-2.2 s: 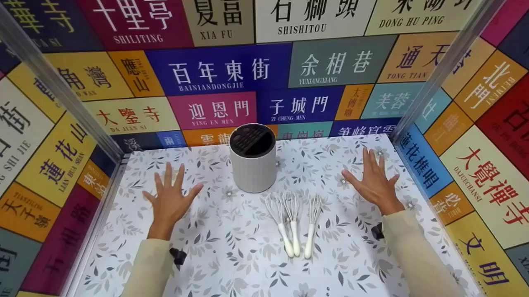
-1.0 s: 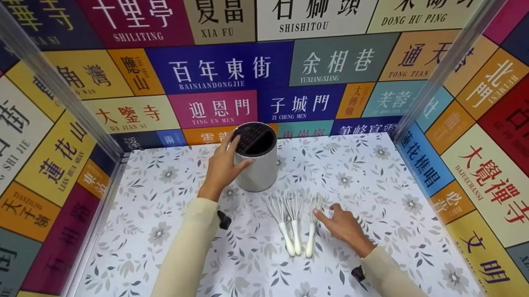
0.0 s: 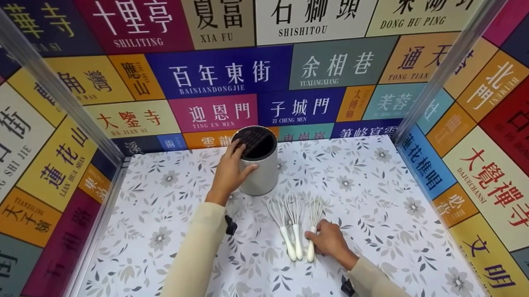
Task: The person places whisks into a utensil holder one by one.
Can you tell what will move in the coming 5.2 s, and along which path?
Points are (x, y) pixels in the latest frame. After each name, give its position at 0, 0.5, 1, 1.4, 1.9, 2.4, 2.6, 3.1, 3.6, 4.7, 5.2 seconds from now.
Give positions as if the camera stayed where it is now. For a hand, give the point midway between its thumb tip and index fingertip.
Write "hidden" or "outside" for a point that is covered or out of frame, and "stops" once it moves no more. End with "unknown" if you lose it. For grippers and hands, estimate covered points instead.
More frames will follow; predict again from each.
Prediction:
white-handled wire whisk: (313, 229) (311, 223) (308, 208) (302, 192) (295, 166) (287, 140) (284, 130) (273, 109) (270, 112) (271, 129) (270, 132)
right hand: (316, 229) (314, 222) (311, 207) (305, 192) (297, 166) (290, 143) (287, 133) (276, 113) (272, 115) (276, 129) (276, 130)

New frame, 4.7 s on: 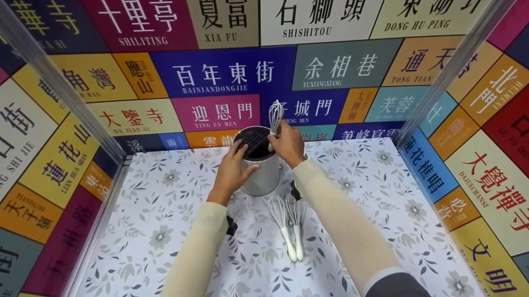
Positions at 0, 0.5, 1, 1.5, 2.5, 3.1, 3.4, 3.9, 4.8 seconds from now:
white-handled wire whisk: (274, 130) (273, 133) (271, 139) (270, 142) stops
right hand: (278, 130) (278, 130) (278, 131) (278, 130) (297, 123) (302, 153) (302, 176) (303, 203) (301, 217)

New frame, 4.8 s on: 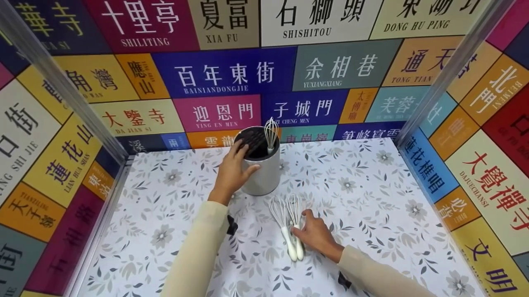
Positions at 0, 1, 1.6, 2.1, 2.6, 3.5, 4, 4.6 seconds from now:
white-handled wire whisk: (297, 228) (299, 225) (299, 216) (297, 205) (293, 194) (286, 160) (284, 139) (278, 120)
right hand: (302, 216) (305, 216) (304, 208) (302, 197) (300, 186) (293, 155) (291, 136) (286, 117)

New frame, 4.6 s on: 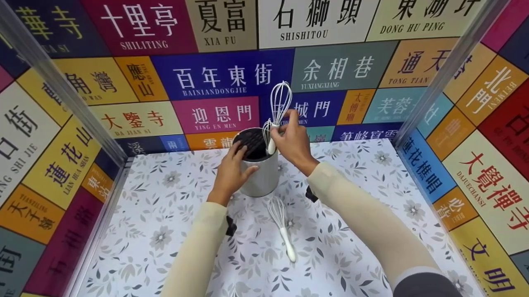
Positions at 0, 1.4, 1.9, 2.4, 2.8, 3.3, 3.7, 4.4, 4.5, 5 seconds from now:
white-handled wire whisk: (276, 121) (272, 132) (270, 138) (271, 141) (271, 142) (269, 144) stops
right hand: (284, 118) (280, 128) (281, 131) (281, 131) (280, 132) (279, 135) (279, 137) (278, 138) (278, 137) (284, 148)

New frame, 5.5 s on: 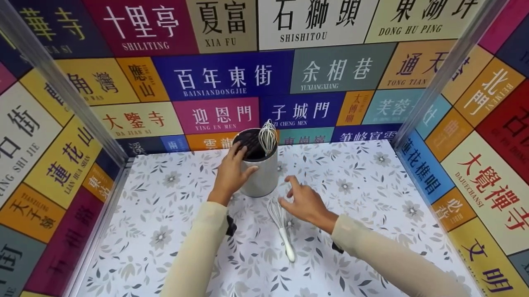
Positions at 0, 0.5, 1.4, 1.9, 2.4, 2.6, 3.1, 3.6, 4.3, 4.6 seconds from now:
white-handled wire whisk: (282, 229) (282, 229) (282, 230) (284, 229) (284, 226) (284, 224) (282, 212) (278, 194) (271, 160) (266, 144)
right hand: (287, 185) (289, 214) (290, 226) (290, 228) (292, 224) (292, 223) (289, 212) (286, 194) (277, 163) (273, 147)

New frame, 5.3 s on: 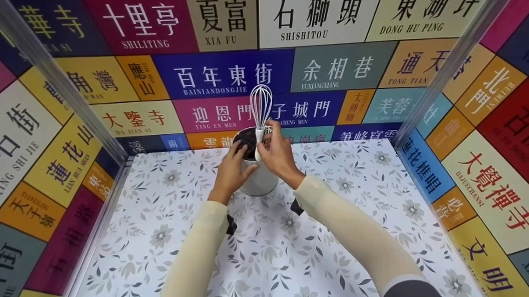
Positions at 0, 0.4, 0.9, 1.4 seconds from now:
white-handled wire whisk: (260, 127) (257, 128) (257, 134) (254, 144)

